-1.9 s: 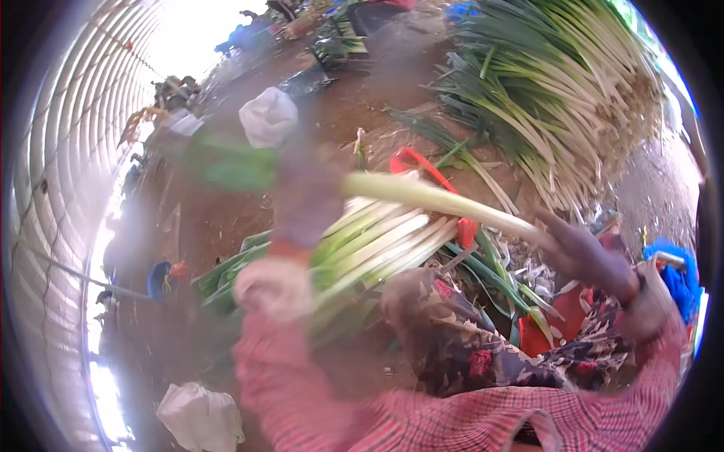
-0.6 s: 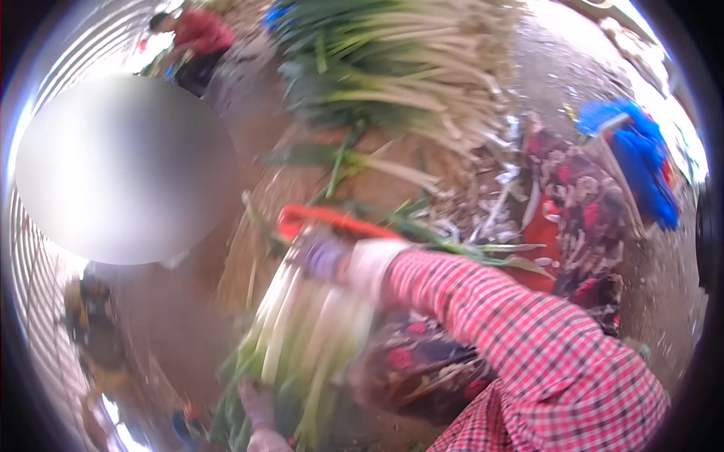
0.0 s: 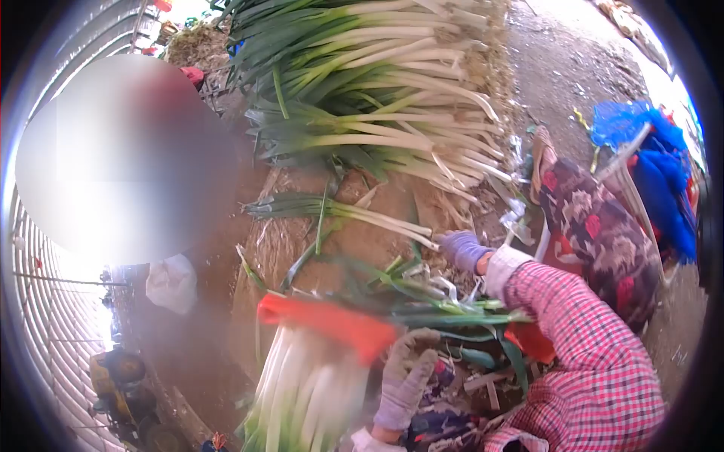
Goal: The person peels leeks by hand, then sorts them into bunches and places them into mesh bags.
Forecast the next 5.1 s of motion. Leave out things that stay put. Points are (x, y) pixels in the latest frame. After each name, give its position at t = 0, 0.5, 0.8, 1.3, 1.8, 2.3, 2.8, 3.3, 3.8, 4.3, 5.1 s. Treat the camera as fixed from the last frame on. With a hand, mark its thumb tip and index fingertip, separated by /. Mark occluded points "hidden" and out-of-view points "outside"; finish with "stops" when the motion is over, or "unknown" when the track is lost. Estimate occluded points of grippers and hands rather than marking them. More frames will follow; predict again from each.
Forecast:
pair of slender leeks: (337, 210) (335, 216) (394, 235) (547, 296) (241, 385) (282, 431) (282, 423) (279, 422) (281, 416) stops
left hand: (437, 358)/(428, 332) (442, 331)/(431, 303) (464, 311)/(440, 278) (539, 287)/(547, 257) outside outside outside/(272, 448) outside/(274, 444) outside/(271, 444) (298, 451)/(275, 439) (297, 433)/(266, 424)
right hand: (443, 250)/(439, 240) (421, 263)/(421, 246) (489, 281)/(485, 269) unknown

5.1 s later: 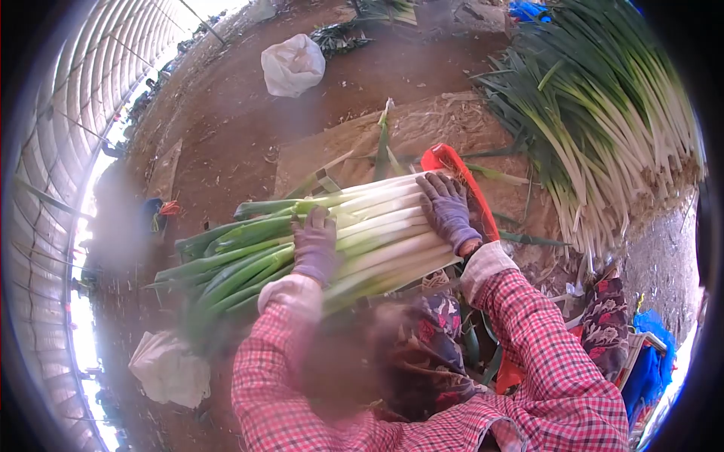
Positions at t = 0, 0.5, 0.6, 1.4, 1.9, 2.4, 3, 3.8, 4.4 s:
long curved leek: hidden hidden hidden hidden hidden hidden (319, 246) (478, 208) (614, 226)
left hand: (342, 253)/(329, 219) (341, 255)/(330, 217) (341, 253)/(331, 217) (298, 282)/(296, 249) (305, 277)/(300, 249) (304, 279)/(299, 251) (311, 258)/(305, 241) (462, 211)/(494, 182) (630, 220)/(624, 202)
right hand: (424, 196)/(423, 177) (378, 205)/(378, 189) (378, 204)/(378, 189) (379, 205)/(378, 188) (386, 204)/(379, 188) (412, 204)/(405, 186) (476, 239)/(478, 211) (525, 273)/(537, 206) (619, 295)/(617, 285)

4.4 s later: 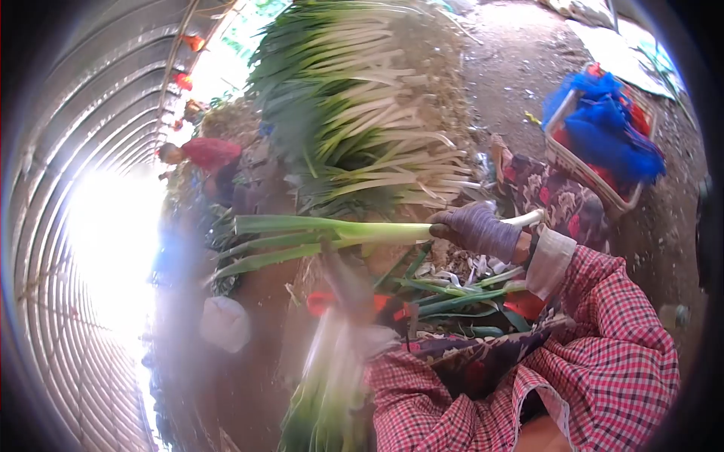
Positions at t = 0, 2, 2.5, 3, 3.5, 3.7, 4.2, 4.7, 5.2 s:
long curved leek: (362, 232) (369, 350) (374, 332) (358, 331) (374, 333) (373, 321) (372, 329) (363, 346) (361, 361)
pale strip of leek skin: hidden hidden (427, 301) (432, 299) (429, 273) (429, 254) (522, 173) (479, 234) (435, 288)
left hand: (326, 246)/(328, 232) (317, 333)/(308, 335) (315, 341)/(312, 321) (315, 339)/(314, 318) (322, 348)/(323, 328) (330, 326)/(336, 314) (313, 347)/(311, 336) (301, 373)/(290, 357) (300, 380)/(290, 363)
right hand: (438, 235)/(435, 228) (441, 335)/(424, 317) (442, 298)/(444, 297) (457, 315)/(447, 299) (441, 284)/(442, 286) (440, 266)/(442, 265) (519, 198)/(510, 202) (458, 303)/(436, 287) (444, 290)/(445, 286)

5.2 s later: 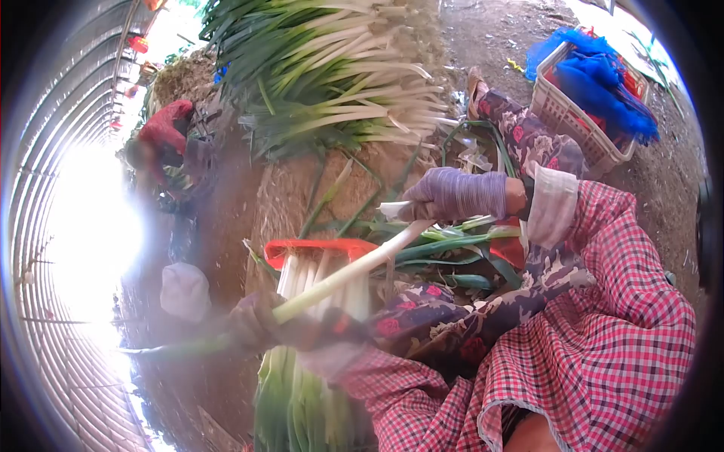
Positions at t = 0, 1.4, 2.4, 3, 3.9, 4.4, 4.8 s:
long curved leek: (296, 305) (261, 298) (278, 367) (278, 369) (278, 382) hidden hidden
left hand: (220, 331)/(206, 308) (229, 297)/(231, 280) (310, 391)/(283, 374) (301, 380)/(275, 362) (302, 410)/(283, 387) (288, 389)/(268, 370) (326, 254)/(303, 232)
right hand: (408, 213)/(409, 210) (439, 199)/(433, 193) (311, 294)/(285, 289) (309, 297)/(285, 291) (299, 323)/(270, 310) (305, 322)/(279, 305) (391, 191)/(380, 187)

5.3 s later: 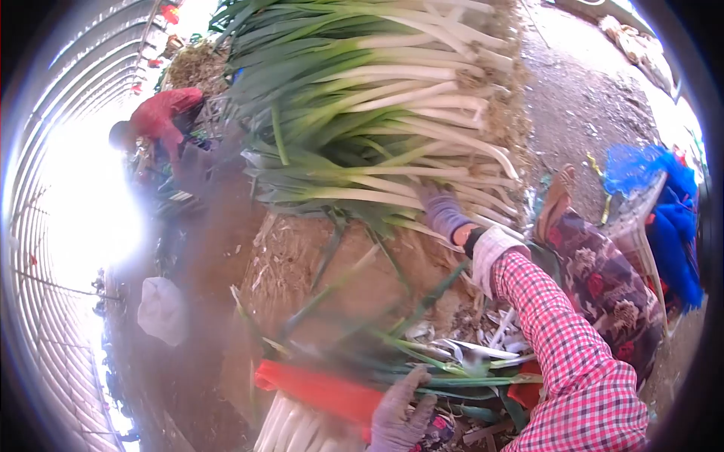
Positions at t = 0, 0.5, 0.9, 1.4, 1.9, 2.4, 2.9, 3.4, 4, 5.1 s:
thick curved leek: (351, 209) (351, 281) (400, 413) outside outside outside outside outside hidden hidden
leek with a single long leaf: hidden (393, 258) (393, 258) (393, 258) (393, 258) (393, 258) (393, 258) (393, 258) (393, 258) (400, 296)
left hand: (428, 399)/(420, 372) (443, 401)/(432, 374) (457, 403)/(446, 374) outside outside outside outside outside outside (468, 414)/(461, 385)
right hand: (421, 213)/(415, 183) (459, 304)/(459, 297) (513, 431)/(513, 421) unknown

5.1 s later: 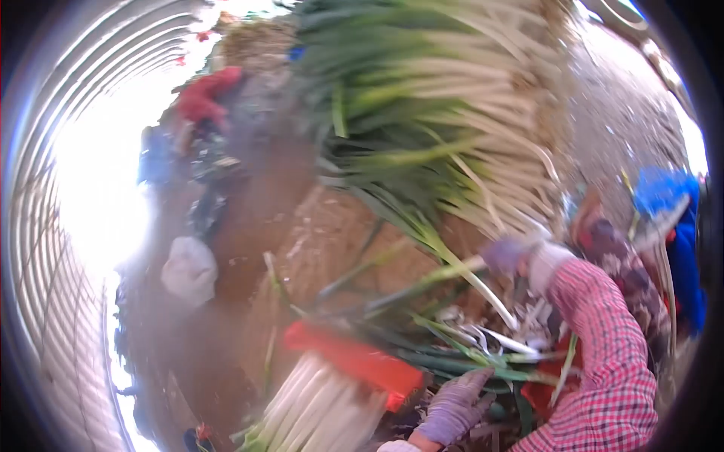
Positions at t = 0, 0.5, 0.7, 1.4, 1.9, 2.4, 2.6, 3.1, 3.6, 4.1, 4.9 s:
leek with a single long leaf: (436, 277) (492, 387) (494, 410) outside outside outside outside hidden hidden hidden hidden
leafy leek: (436, 243) (436, 243) (436, 243) (436, 243) (436, 243) (436, 243) (436, 243) (436, 243) (435, 238) (511, 357) outside
left hand: (490, 397)/(488, 366) (519, 394)/(526, 381) (519, 391)/(520, 388) outside outside outside outside outside (475, 421)/(478, 399) (507, 375)/(528, 343) outside
right hand: (489, 266)/(490, 264) (552, 441)/(554, 431) outside (474, 420)/(450, 388) (342, 432)/(316, 417) (345, 420)/(322, 415) (342, 418)/(319, 416) (340, 444)/(317, 443) (493, 310)/(496, 289) (574, 417)/(569, 407) (360, 413)/(333, 424)

